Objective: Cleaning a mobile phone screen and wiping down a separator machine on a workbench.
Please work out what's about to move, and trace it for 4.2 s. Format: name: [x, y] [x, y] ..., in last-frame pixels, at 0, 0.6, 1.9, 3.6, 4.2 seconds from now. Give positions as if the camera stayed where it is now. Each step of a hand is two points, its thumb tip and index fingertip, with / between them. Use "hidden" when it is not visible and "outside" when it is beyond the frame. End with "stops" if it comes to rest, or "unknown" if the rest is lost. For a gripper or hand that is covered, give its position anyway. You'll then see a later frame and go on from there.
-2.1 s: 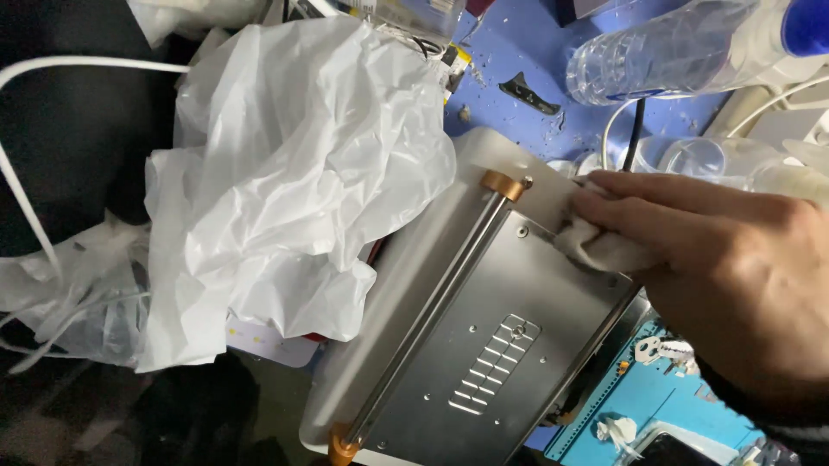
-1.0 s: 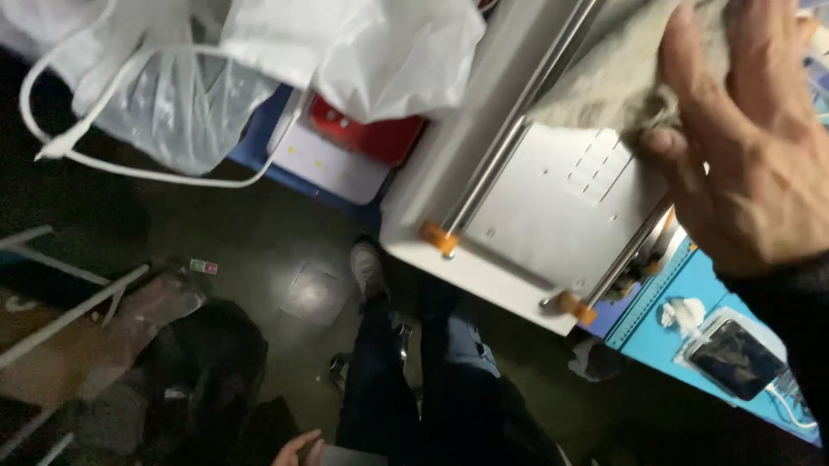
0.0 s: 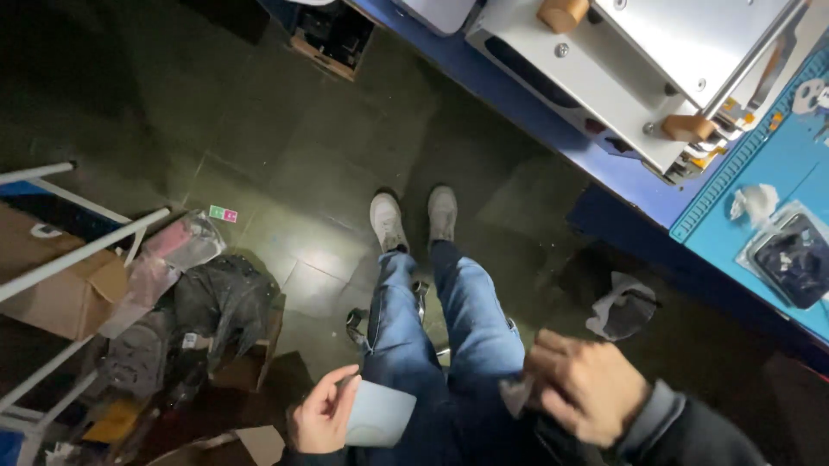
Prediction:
off-white cleaning cloth: [518, 393] [573, 419] [767, 54] hidden [608, 394]
pale rectangular silicone mat: [378, 414] [514, 368] [624, 27] [656, 40] [661, 78]
left hand: [356, 382]/[352, 369] [511, 369]/[492, 339] [566, 149]/[567, 146] [574, 256]/[640, 168] [609, 414]/[632, 356]
right hand: [544, 394]/[532, 374] [553, 392]/[547, 363] outside unknown

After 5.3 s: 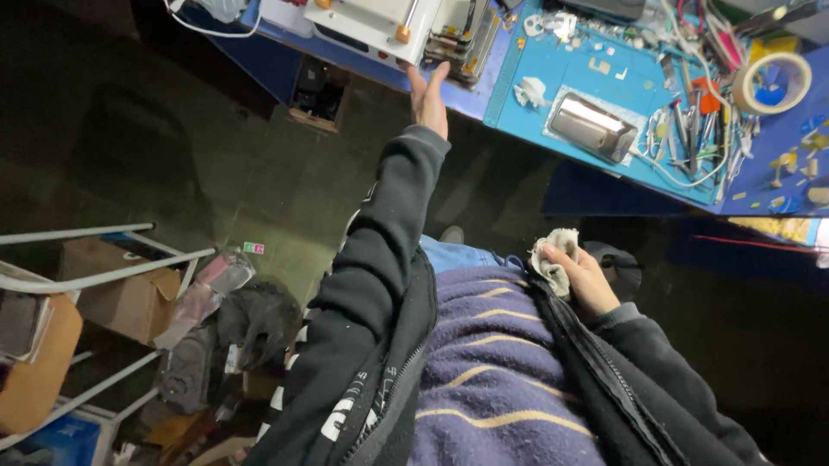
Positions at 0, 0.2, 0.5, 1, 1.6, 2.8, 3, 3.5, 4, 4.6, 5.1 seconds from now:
off-white cleaning cloth: [554, 259] [542, 262] [526, 260] [510, 248] [554, 249] [475, 100] [471, 103] [476, 94] stops
left hand: [442, 66]/[408, 55] [469, 75]/[433, 57] [494, 195]/[481, 188] [513, 275]/[503, 209] [518, 262]/[532, 205] [387, 1]/[391, 8] outside/[390, 0] outside/[390, 4] outside/[393, 6] outside outside
right hand: [551, 250]/[538, 249] [539, 248]/[528, 248] [525, 247]/[513, 247] [492, 254]/[480, 254] [546, 244]/[534, 235] [510, 38]/[482, 62] [507, 39]/[478, 67] [500, 34]/[476, 59] [497, 36]/[476, 50] [505, 34]/[481, 52] [497, 39]/[475, 55]

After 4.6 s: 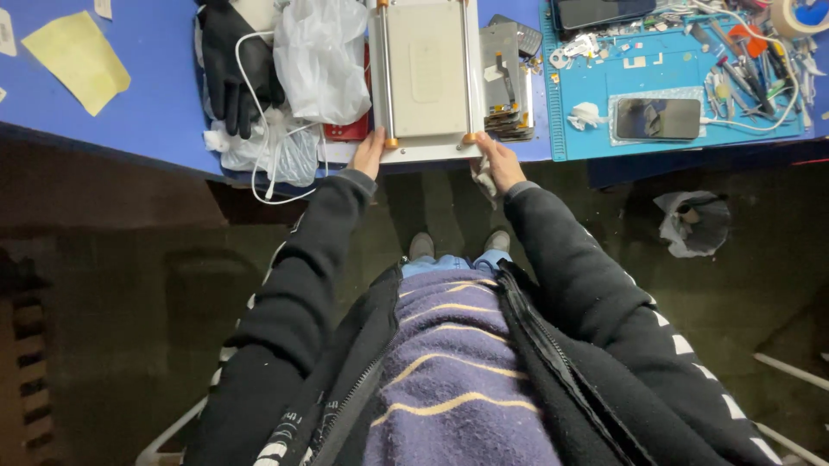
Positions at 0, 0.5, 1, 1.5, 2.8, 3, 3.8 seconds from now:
off-white cleaning cloth: [484, 179] [483, 175] [477, 178] [467, 183] [464, 193] [465, 192] [478, 193]
left hand: [379, 129]/[387, 131] [373, 131]/[378, 126] [372, 130]/[374, 126] [373, 127]/[374, 122] [375, 123]/[377, 116] stops
right hand: [481, 133]/[469, 146] [478, 136]/[466, 150] [475, 132]/[464, 156] [474, 133]/[459, 155] [483, 138]/[462, 168] [478, 136]/[464, 167] [478, 146]/[476, 162]

